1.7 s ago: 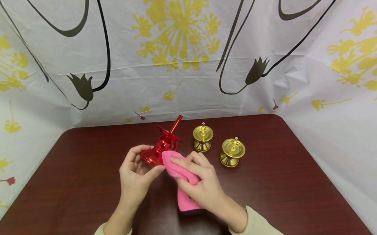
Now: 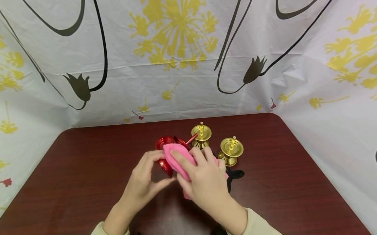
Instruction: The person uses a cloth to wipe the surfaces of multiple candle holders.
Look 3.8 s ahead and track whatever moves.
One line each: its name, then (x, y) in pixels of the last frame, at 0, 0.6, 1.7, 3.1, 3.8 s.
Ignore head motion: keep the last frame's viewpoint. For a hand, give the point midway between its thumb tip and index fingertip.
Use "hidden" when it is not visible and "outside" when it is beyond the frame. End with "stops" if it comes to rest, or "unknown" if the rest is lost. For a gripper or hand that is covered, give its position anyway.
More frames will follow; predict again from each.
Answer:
red metal candle holder: (168, 161) (170, 163) (173, 157) (171, 149) (176, 153)
pink cloth with black trim: (187, 166) (190, 166) (194, 178) (189, 176) (191, 185)
left hand: (175, 166) (177, 171) (173, 171) (167, 155) (172, 159)
right hand: (179, 162) (185, 162) (192, 176) (184, 169) (188, 158)

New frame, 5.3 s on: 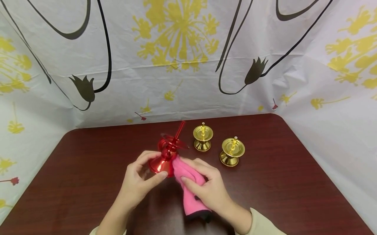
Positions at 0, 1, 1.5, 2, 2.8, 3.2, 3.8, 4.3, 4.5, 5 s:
red metal candle holder: (168, 154) (164, 161) (160, 167) (155, 173) (161, 181) (164, 184) (165, 187) stops
pink cloth with black trim: (190, 185) (189, 186) (190, 189) (204, 184) (231, 167) (237, 161) (241, 159) (247, 157) (249, 156) (256, 151)
left hand: (168, 163) (168, 168) (168, 170) (162, 176) (168, 185) (172, 187) (169, 193) (166, 189) (161, 185) (155, 162)
right hand: (184, 169) (183, 172) (183, 178) (197, 174) (227, 153) (236, 147) (240, 144) (245, 141) (248, 140) (257, 134)

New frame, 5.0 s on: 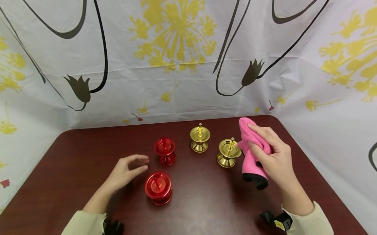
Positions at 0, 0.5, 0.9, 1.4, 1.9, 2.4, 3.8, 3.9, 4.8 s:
red metal candle holder: (166, 151) (166, 151) (166, 151) (165, 151) (164, 152) (161, 152) (141, 149) (143, 150) (168, 169)
pink cloth with black trim: (253, 152) (255, 150) (256, 150) (255, 150) (255, 151) (257, 151) (240, 153) (237, 155) (217, 172)
left hand: (152, 163) (159, 150) (166, 153) (168, 155) (169, 154) (166, 155) (147, 152) (148, 154) (174, 173)
right hand: (254, 135) (257, 133) (256, 133) (255, 132) (255, 133) (257, 132) (238, 139) (234, 141) (213, 162)

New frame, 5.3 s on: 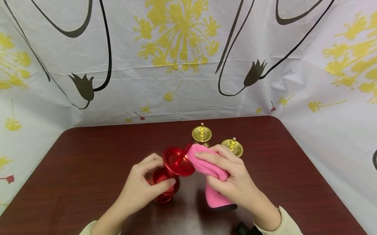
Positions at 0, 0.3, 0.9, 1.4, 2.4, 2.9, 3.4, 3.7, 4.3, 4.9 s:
red metal candle holder: (173, 167) (170, 166) (170, 166) (170, 164) (173, 163) (177, 164) (176, 165) (180, 169) (179, 168) (184, 177)
pink cloth with black trim: (213, 174) (212, 175) (209, 182) (214, 174) (207, 180) (214, 185) (217, 179) (216, 175) (223, 186) (218, 176)
left hand: (178, 173) (172, 170) (171, 172) (168, 169) (173, 168) (175, 168) (176, 170) (181, 174) (179, 172) (185, 181)
right hand: (207, 165) (204, 164) (199, 174) (207, 162) (199, 168) (203, 168) (204, 170) (207, 168) (209, 176) (207, 171)

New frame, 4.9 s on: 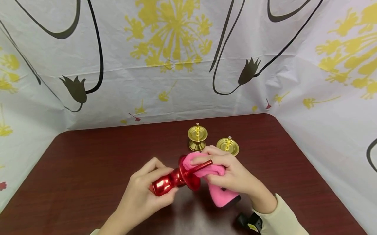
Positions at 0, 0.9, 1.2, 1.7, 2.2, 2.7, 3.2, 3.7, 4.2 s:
red metal candle holder: (178, 178) (178, 170) (178, 169) (175, 168) (173, 167) (172, 166) (171, 166) (172, 168) (176, 176)
pink cloth with black trim: (213, 176) (220, 184) (220, 186) (215, 187) (207, 190) (210, 183) (208, 178) (215, 187) (219, 179)
left hand: (179, 182) (178, 176) (177, 174) (172, 169) (171, 169) (170, 169) (171, 169) (172, 173) (177, 182)
right hand: (202, 171) (204, 174) (206, 177) (201, 172) (195, 168) (200, 164) (202, 159) (200, 175) (207, 165)

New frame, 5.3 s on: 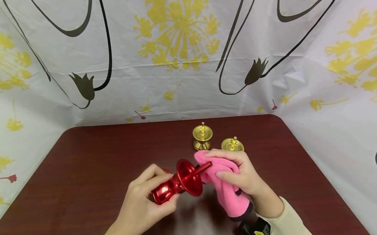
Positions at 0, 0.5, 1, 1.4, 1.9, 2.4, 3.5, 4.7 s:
red metal candle holder: (178, 183) (176, 177) (174, 174) (174, 173) (177, 176) (178, 177) (175, 172) (181, 165)
pink cloth with black trim: (225, 183) (228, 178) (221, 182) (215, 186) (222, 189) (212, 177) (206, 194) (206, 176)
left hand: (180, 188) (178, 183) (176, 179) (176, 179) (178, 182) (179, 182) (173, 172) (186, 178)
right hand: (213, 165) (223, 159) (214, 169) (203, 178) (205, 180) (204, 174) (198, 168) (205, 157)

